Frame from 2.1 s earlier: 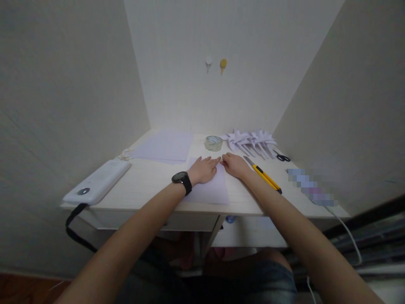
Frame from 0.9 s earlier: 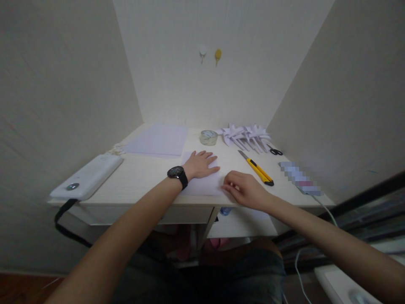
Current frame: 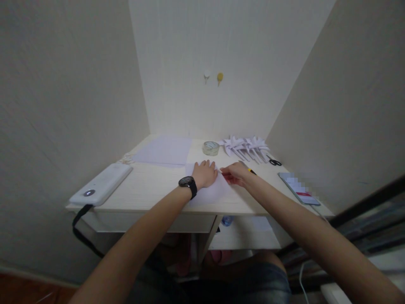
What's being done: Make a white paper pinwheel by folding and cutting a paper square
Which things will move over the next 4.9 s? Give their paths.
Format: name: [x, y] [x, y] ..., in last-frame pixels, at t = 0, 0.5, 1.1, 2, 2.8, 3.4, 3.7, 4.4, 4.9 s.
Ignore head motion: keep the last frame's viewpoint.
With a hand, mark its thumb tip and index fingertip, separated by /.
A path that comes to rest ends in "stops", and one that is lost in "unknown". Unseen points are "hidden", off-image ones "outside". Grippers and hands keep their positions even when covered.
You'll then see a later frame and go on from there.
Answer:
folded white paper sheet: [209, 183] [214, 186] [213, 193] [225, 188] [210, 184] [210, 185] [209, 185] [213, 188] [212, 189]
left hand: [217, 170]/[215, 163] [216, 159]/[219, 158] [208, 168]/[206, 170] [200, 169]/[197, 172] [208, 186]/[210, 181] [213, 193]/[212, 181] [213, 193]/[212, 181] [210, 163]/[208, 165] [217, 186]/[215, 174]
right hand: [218, 171]/[222, 170] [224, 167]/[223, 166] [234, 177]/[232, 177] [238, 165]/[241, 169] [223, 204]/[215, 198] [223, 178]/[223, 170] [221, 177]/[224, 174] [240, 161]/[238, 164] [253, 178]/[258, 172]

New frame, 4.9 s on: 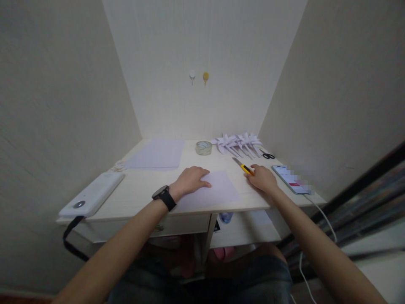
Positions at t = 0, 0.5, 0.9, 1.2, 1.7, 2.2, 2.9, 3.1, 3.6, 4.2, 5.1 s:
folded white paper sheet: [206, 189] [206, 186] [208, 182] [206, 177] [204, 177] [204, 182] stops
yellow utility knife: [249, 171] [252, 173] [249, 179] [245, 181] [245, 185] [245, 187] [244, 189] [244, 189] [244, 193] [243, 195] [243, 196]
left hand: [211, 186]/[209, 174] [210, 183]/[210, 168] [211, 166]/[212, 167] [208, 163]/[208, 164] [204, 163]/[203, 162] [226, 185]/[226, 175] [229, 188]/[227, 177] [228, 188]/[227, 178] [218, 184]/[219, 174] stops
right hand: [247, 174]/[251, 167] [254, 177]/[254, 171] [250, 181]/[244, 176] [250, 183]/[241, 179] [252, 187]/[242, 183] [244, 188]/[238, 183] [240, 191]/[234, 187] [240, 191]/[233, 187] [238, 192]/[232, 188] [237, 192]/[231, 188] [240, 194]/[233, 191]

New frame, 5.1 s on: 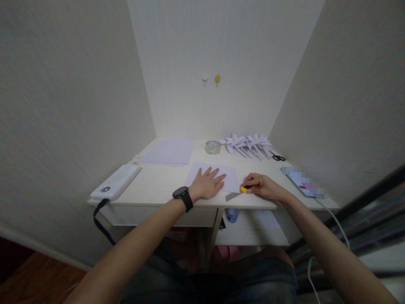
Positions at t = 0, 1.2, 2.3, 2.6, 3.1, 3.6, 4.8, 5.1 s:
folded white paper sheet: [213, 178] [212, 176] [223, 163] [219, 162] [211, 167] [206, 169] [205, 175] [205, 176]
yellow utility knife: [249, 188] [252, 182] [262, 166] [260, 163] [242, 177] [240, 181] [244, 185] [244, 185]
left hand: [224, 184]/[225, 175] [213, 187]/[213, 189] [206, 158]/[210, 157] [200, 147]/[201, 152] [195, 164]/[196, 165] [202, 171]/[199, 165] unknown
right hand: [246, 192]/[240, 188] [247, 184]/[241, 182] [256, 171]/[253, 166] [254, 167]/[251, 161] [236, 179]/[233, 175] [233, 182]/[232, 180] [238, 186]/[234, 183] [239, 187]/[234, 184]

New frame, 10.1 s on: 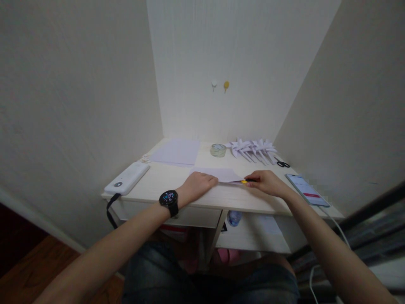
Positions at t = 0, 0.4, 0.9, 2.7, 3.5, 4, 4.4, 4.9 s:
folded white paper sheet: [215, 176] [228, 171] [221, 166] [208, 177] [223, 180] [231, 182] [227, 179] [228, 181]
yellow utility knife: [251, 181] [262, 174] [262, 166] [236, 183] [239, 178] hidden hidden hidden
left hand: [212, 183]/[214, 184] [216, 165]/[216, 169] [207, 149]/[206, 156] [192, 172]/[191, 171] [229, 177]/[227, 159] [221, 188]/[226, 175] [222, 192]/[220, 178] [226, 187]/[230, 175]
right hand: [247, 184]/[242, 182] [255, 179]/[252, 174] [257, 171]/[255, 164] [230, 183]/[232, 184] [234, 179]/[229, 180] [238, 181]/[231, 176] [241, 178]/[235, 174] [246, 181]/[242, 184]

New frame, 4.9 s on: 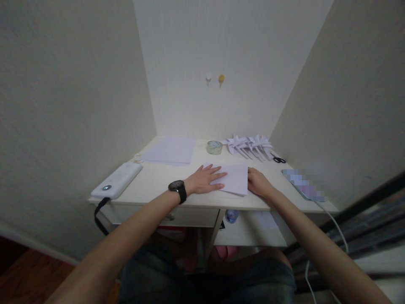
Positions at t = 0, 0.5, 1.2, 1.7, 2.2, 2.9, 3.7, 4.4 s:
folded white paper sheet: [225, 179] [218, 177] [214, 176] stops
yellow utility knife: hidden [248, 184] [240, 188] [239, 189] [239, 188] [239, 188] [236, 189] [238, 193]
left hand: [223, 186]/[227, 173] [219, 179]/[214, 170] [220, 180]/[215, 170] [217, 181]/[217, 171] stops
right hand: [243, 179]/[238, 181] [246, 187]/[240, 182] [238, 191]/[237, 186] [241, 191]/[242, 186] [240, 190]/[240, 185] [241, 189]/[241, 186] [240, 192]/[239, 188] [242, 197]/[240, 192]

